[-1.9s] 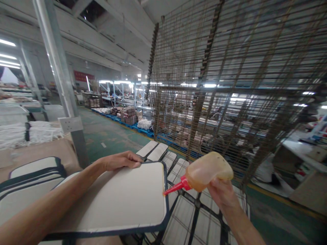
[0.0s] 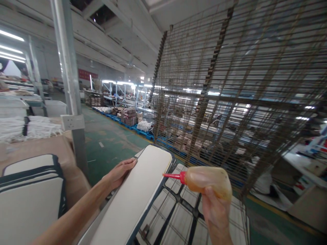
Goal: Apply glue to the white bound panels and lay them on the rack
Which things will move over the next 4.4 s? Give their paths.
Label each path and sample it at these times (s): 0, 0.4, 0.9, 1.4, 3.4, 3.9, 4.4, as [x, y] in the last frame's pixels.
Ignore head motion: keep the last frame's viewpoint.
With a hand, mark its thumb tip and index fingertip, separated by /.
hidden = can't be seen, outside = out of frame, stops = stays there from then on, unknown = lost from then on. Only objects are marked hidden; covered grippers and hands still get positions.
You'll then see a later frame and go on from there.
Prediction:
glue squeeze bottle with red nozzle: [204, 180] [194, 178] [187, 174] [190, 177] [189, 194] [191, 185] [168, 175]
white panel with dark binding: [135, 194] [131, 196] [132, 189] [137, 179] hidden hidden [144, 161]
left hand: [139, 163]/[137, 166] [138, 159]/[135, 161] [137, 151]/[136, 151] [141, 147]/[141, 148] unknown
right hand: [206, 183]/[212, 175] [196, 182]/[202, 169] [190, 176]/[194, 168] [194, 181]/[197, 170] [190, 198]/[203, 189] [196, 189]/[191, 184] [174, 173]/[170, 172]

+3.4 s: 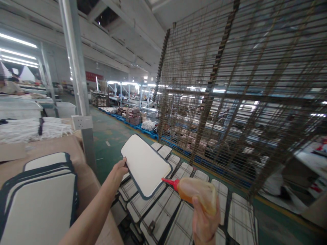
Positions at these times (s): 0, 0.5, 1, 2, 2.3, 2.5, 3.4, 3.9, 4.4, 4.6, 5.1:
glue squeeze bottle with red nozzle: [194, 192] [196, 183] [173, 173] [185, 187] [216, 173] [217, 168] [216, 172] [212, 172] [203, 172] [201, 171] [196, 173]
white panel with dark binding: hidden hidden [149, 159] [147, 174] [139, 176] [139, 177] [138, 180] [142, 179] [146, 177] [148, 177] [150, 173]
right hand: [195, 196]/[208, 188] [202, 187]/[196, 182] [179, 171]/[175, 170] [196, 188]/[189, 183] [223, 175]/[221, 169] [222, 170]/[223, 162] [220, 175]/[223, 167] [215, 173]/[220, 169] [206, 173]/[211, 168] [203, 174]/[210, 169] [198, 174]/[204, 164]

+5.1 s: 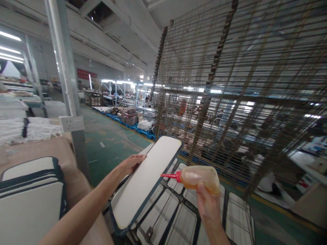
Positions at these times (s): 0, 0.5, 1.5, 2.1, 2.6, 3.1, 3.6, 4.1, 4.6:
glue squeeze bottle with red nozzle: [197, 179] [193, 183] [182, 196] [195, 177] [182, 194] [207, 180] [201, 181] [200, 182] [198, 182]
white panel with dark binding: [147, 179] [149, 176] [148, 169] [148, 171] [145, 169] [143, 175] [150, 179] [150, 179] [149, 181]
left hand: [148, 158]/[149, 159] [150, 155]/[149, 157] [148, 153]/[146, 155] [149, 153]/[147, 155] [147, 152]/[144, 153] [142, 156]/[143, 157] [145, 164]/[143, 163] [143, 168]/[141, 163] [139, 170]/[137, 165]
right hand: [200, 181]/[205, 169] [196, 185]/[202, 171] [185, 202]/[191, 186] [196, 179]/[203, 169] [185, 200]/[191, 183] [215, 179]/[211, 177] [207, 180]/[203, 180] stops

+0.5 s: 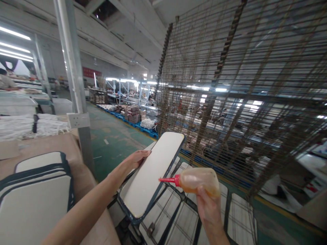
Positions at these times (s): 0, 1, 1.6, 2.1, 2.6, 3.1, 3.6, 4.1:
glue squeeze bottle with red nozzle: [196, 182] [185, 194] [199, 175] [186, 192] [211, 179] [204, 180] [203, 181] [201, 181]
white panel with dark binding: [152, 173] [151, 167] [151, 168] [149, 167] [147, 172] [154, 176] [153, 176] [152, 178]
left hand: [154, 153]/[153, 155] [151, 151]/[149, 153] [152, 151]/[151, 153] [151, 150]/[148, 151] [146, 154]/[147, 154] [149, 162]/[147, 160] [147, 165]/[144, 160] [143, 167]/[140, 162]
right hand: [200, 184]/[206, 170] [188, 200]/[194, 185] [200, 178]/[207, 169] [188, 198]/[194, 182] [219, 178]/[214, 176] [210, 180]/[206, 180] stops

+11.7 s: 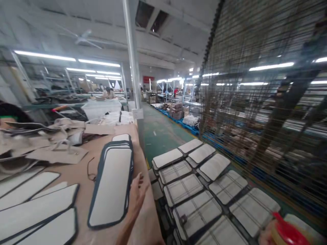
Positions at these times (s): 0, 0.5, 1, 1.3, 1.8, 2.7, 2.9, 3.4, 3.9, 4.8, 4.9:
glue squeeze bottle with red nozzle: hidden hidden hidden [211, 173] [246, 206] hidden outside [300, 242] [280, 235] outside outside
white panel with dark binding: [111, 185] [114, 187] [111, 178] [117, 177] [114, 205] outside outside [121, 214] [128, 198] [130, 192] [132, 188]
left hand: [148, 183]/[142, 173] [111, 177]/[100, 170] [101, 169]/[104, 166] [124, 164]/[131, 163] [143, 192]/[152, 202] [148, 220]/[160, 225] [146, 207]/[157, 214] [150, 180]/[157, 189] [154, 170]/[161, 178] [154, 163]/[160, 168] [154, 162]/[161, 165]

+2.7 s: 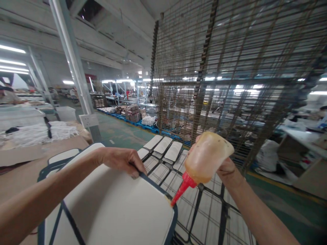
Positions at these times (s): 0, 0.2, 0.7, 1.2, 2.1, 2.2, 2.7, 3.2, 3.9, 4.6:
glue squeeze bottle with red nozzle: [205, 159] [209, 159] [203, 154] [199, 156] [202, 164] [203, 163] [202, 157] [195, 155] [184, 158] [185, 163]
white panel with dark binding: [120, 208] [117, 207] [117, 193] [117, 186] [115, 185] [116, 182] [128, 177] [132, 175] [131, 177] [135, 172]
left hand: [141, 180]/[149, 184] [138, 174]/[145, 181] [133, 164]/[139, 171] [133, 159]/[139, 164] [130, 156]/[136, 159] [130, 156]/[136, 157] [132, 155]/[136, 153] [135, 154]/[135, 154] [135, 149]/[132, 149] [137, 145]/[133, 146]
right hand: [216, 162]/[198, 141] [215, 163]/[204, 141] [206, 156]/[207, 139] [201, 158]/[203, 141] [204, 168]/[206, 152] [204, 168]/[207, 154] [201, 160]/[206, 152] [194, 157]/[200, 150] [186, 160]/[189, 154] [186, 164]/[188, 152]

